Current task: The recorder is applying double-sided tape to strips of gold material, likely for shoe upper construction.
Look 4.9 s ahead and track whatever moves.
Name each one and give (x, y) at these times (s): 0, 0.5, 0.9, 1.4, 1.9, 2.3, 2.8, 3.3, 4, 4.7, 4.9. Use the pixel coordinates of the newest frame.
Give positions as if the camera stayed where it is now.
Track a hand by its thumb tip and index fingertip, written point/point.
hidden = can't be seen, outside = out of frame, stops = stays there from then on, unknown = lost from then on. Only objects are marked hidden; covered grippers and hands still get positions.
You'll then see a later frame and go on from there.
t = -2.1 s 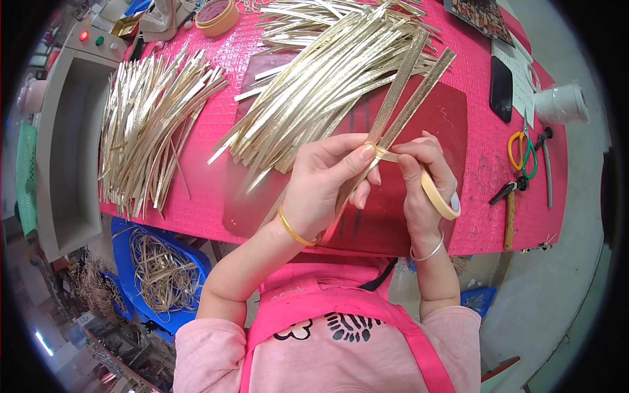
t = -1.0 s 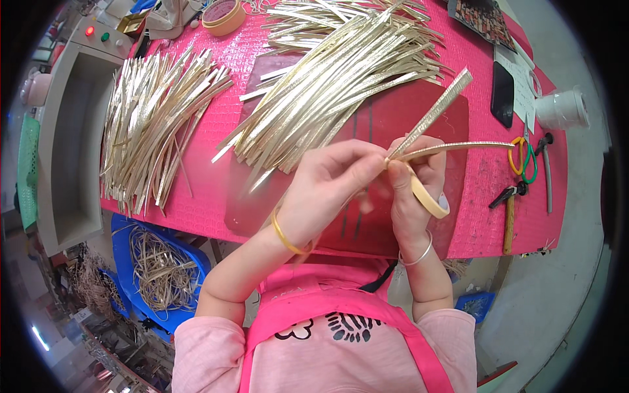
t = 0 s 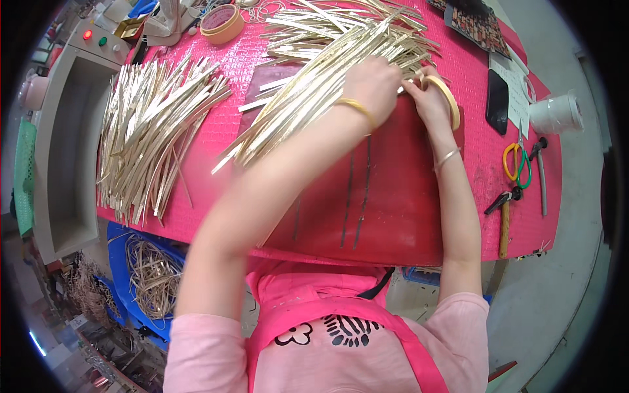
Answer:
roll of double-sided tape: (442, 101) (476, 149) (489, 182) (499, 205) (508, 207) (515, 188) (502, 171) (470, 198) (433, 200) (430, 204) (421, 198)
pair of gold strips: hidden (396, 156) (403, 186) (406, 192) (411, 205) (412, 194) (398, 205) (376, 182) (370, 178) (362, 172) (366, 172)
left hand: (393, 84)/(389, 80) (434, 128)/(436, 126) (444, 156)/(440, 151) (450, 165)/(449, 156) (458, 165)/(460, 159) (436, 179)/(438, 178) (404, 204)/(408, 203) (381, 173)/(384, 176) (372, 172)/(382, 173) (363, 165)/(371, 165) (367, 169)/(374, 166)
right hand: (402, 80)/(417, 78) (456, 116)/(466, 110) (462, 140)/(478, 133) (468, 159)/(483, 152) (475, 156)/(493, 149) (488, 136)/(500, 135) (469, 125)/(481, 121) (460, 156)/(448, 140) (429, 183)/(432, 125) (389, 174)/(391, 180) (376, 165)/(379, 170)

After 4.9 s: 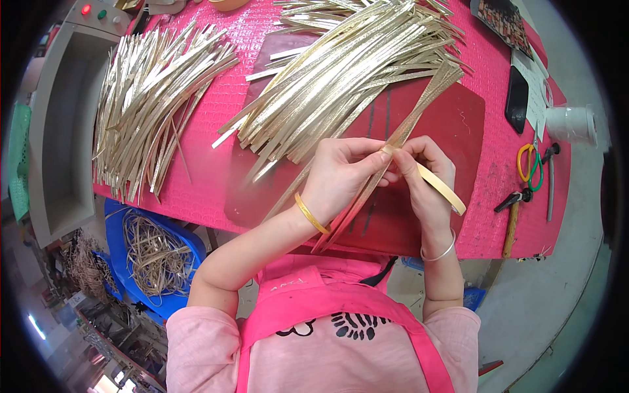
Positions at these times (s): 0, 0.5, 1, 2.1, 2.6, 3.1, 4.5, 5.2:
roll of double-sided tape: (441, 190) (433, 200) (425, 202) (445, 177) (476, 87) (507, 121) (492, 181) (511, 164)
pair of gold strips: (386, 155) (385, 153) (388, 166) (214, 120) hidden hidden hidden hidden
pair of gold strips: hidden hidden hidden hidden hidden (422, 99) (383, 200) (392, 190)
left hand: (389, 152)/(395, 150) (381, 150)/(392, 141) (376, 166)/(382, 152) (211, 121)/(217, 123) (427, 68)/(425, 65) (422, 67)/(417, 66) (432, 157)/(429, 159) (396, 188)/(397, 182)
right hand: (397, 149)/(399, 155) (400, 155)/(406, 156) (394, 167)/(404, 159) (398, 184)/(404, 185) (452, 71)/(455, 62) (478, 98)/(482, 92) (440, 147)/(454, 137) (460, 128)/(474, 123)

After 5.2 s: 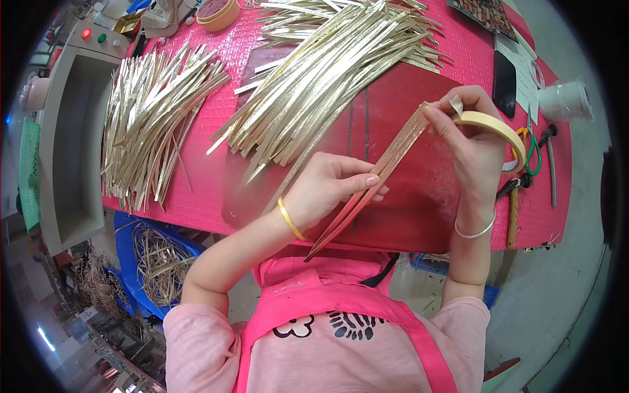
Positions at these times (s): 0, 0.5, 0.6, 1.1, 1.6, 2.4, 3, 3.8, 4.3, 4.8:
roll of double-sided tape: (490, 140) (471, 179) (441, 181) (434, 199) (421, 196) (415, 197) (419, 190) (452, 66) (453, 74) (481, 111)
pair of gold strips: (371, 182) (366, 175) (370, 170) (368, 174) (366, 164) (371, 163) (363, 164) hidden hidden hidden
pair of gold strips: hidden hidden hidden hidden hidden hidden hidden hidden (348, 98) (387, 132)
left hand: (377, 180)/(381, 176) (365, 170)/(372, 171) (368, 169)/(376, 169) (364, 173)/(372, 172) (363, 163)/(372, 157) (357, 164)/(363, 148) (354, 163)/(364, 161) (372, 55)/(358, 43) (368, 47)/(364, 48) (407, 106)/(415, 106)
right hand: (431, 112)/(445, 105) (477, 149)/(437, 138) (439, 157)/(407, 142) (384, 174)/(394, 177) (374, 160)/(380, 169) (374, 170)/(381, 161) (366, 164)/(377, 160) (411, 46)/(427, 49) (412, 53)/(425, 53) (454, 70)/(472, 64)

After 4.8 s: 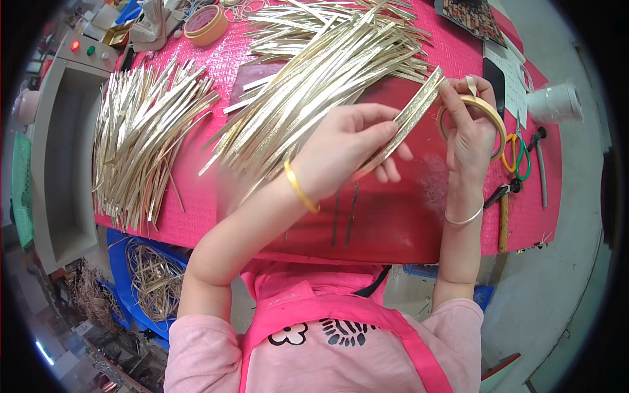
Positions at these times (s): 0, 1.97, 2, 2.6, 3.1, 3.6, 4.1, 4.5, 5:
roll of double-sided tape: (472, 128) (437, 224) (440, 224) (422, 201) (415, 218) (406, 215) (406, 215) (406, 212) (441, 167)
pair of gold strips: (378, 152) (367, 190) (367, 182) (362, 187) (362, 188) (370, 204) (362, 190) (353, 183) hidden
left hand: (398, 127)/(406, 125) (368, 185)/(375, 184) (369, 183)/(376, 182) (362, 192)/(369, 188) (361, 192)/(370, 185) (356, 202)/(379, 166) (353, 185)/(365, 178) (345, 184)/(353, 185) (130, 117)/(118, 97)
right hand: (445, 88)/(463, 80) (389, 196)/(400, 182) (392, 196)/(402, 188) (372, 174)/(389, 165) (368, 181)/(376, 188) (363, 203)/(367, 195) (363, 193)/(379, 181) (356, 185)/(360, 193) (392, 141)/(401, 152)

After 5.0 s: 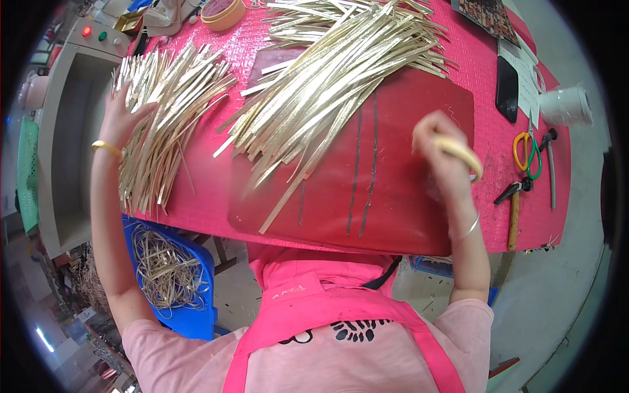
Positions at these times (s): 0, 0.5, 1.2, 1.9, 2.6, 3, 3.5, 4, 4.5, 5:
roll of double-sided tape: (458, 158) (463, 102) (503, 139) (516, 196) (486, 193) (447, 196) (453, 204) (431, 203) (418, 189) (425, 188)
pair of gold strips: hidden (365, 93) (401, 133) (412, 203) (378, 180) (395, 178) (380, 166) (383, 169) (376, 179) (376, 172)
left hand: (149, 94)/(137, 75) (389, 52)/(382, 50) (451, 108)/(449, 101) (445, 179)/(447, 173) (379, 181)/(382, 181) (392, 175)/(399, 175) (380, 166)/(386, 165) (381, 175)/(390, 170) (371, 174)/(374, 185) (367, 167)/(374, 160)
right hand: (412, 131)/(420, 141) (429, 67)/(437, 66) (477, 91)/(493, 86) (470, 152)/(494, 145) (466, 145)/(462, 138) (442, 173)/(439, 116) (413, 167)/(415, 177) (385, 166)/(390, 158) (378, 180)/(379, 168) (378, 172)/(394, 156)

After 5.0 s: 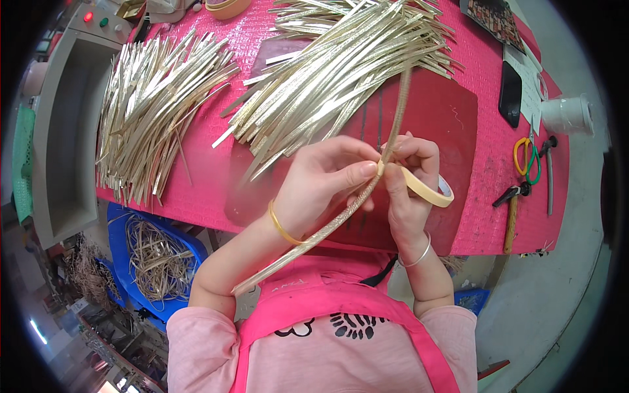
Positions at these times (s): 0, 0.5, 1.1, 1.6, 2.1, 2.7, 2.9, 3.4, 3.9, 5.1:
roll of double-sided tape: (429, 188) (427, 190) (457, 119) (470, 128) (474, 123) (460, 113) (464, 121) (488, 135) (499, 145) (451, 195)
pair of gold strips: (379, 169) (367, 163) hidden hidden hidden hidden hidden hidden hidden hidden
pair of gold strips: hidden hidden hidden hidden (358, 132) (367, 148) (376, 153) (392, 163) (387, 176) (398, 154)
left hand: (371, 164)/(378, 157) (364, 167)/(370, 160) (322, 49)/(326, 17) (391, 44)/(384, 42) (349, 55)/(340, 53) (404, 88)/(400, 85) (408, 100)/(410, 98) (417, 135)/(417, 124) (389, 177)/(390, 179) (396, 156)/(401, 155)
right hand: (381, 170)/(398, 153) (371, 166)/(375, 170) (428, 84)/(428, 100) (444, 87)/(442, 95) (443, 88)/(452, 87) (420, 78)/(439, 70) (423, 85)/(443, 77) (443, 95)/(464, 88) (483, 99)/(481, 96) (407, 152)/(410, 162)

